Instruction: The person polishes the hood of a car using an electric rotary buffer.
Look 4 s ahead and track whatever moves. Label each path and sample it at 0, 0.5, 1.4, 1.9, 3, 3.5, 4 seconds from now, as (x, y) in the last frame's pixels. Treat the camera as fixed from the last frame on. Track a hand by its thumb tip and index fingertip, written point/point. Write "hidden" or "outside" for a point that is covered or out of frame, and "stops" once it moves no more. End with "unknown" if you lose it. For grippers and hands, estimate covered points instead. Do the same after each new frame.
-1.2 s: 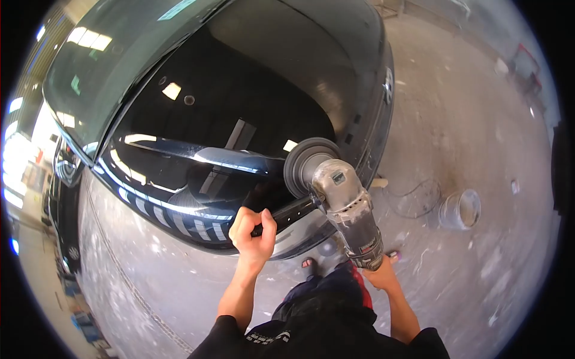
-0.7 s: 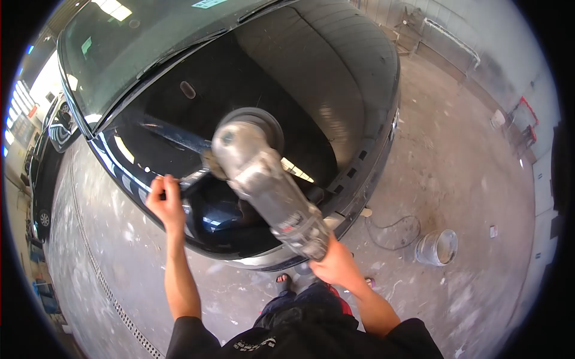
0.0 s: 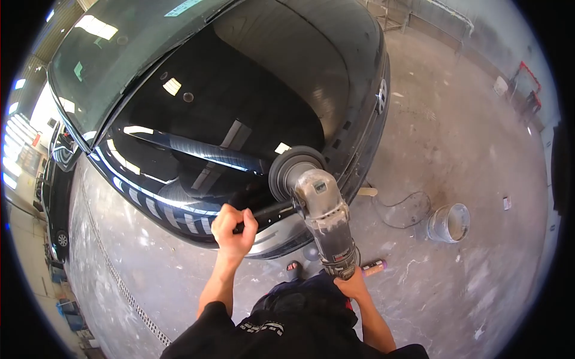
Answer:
gray electric rotary buffer: (322, 208) (261, 248) (285, 251) (333, 222) (224, 232) hidden hidden
left hand: (248, 210)/(243, 222) (185, 264)/(191, 276) (225, 274)/(227, 277) (286, 246)/(284, 248) (160, 263)/(162, 272) unknown
right hand: (335, 280)/(335, 267) (314, 295)/(319, 271) (313, 287)/(315, 269) (332, 273)/(334, 261) (306, 290)/(307, 283) unknown

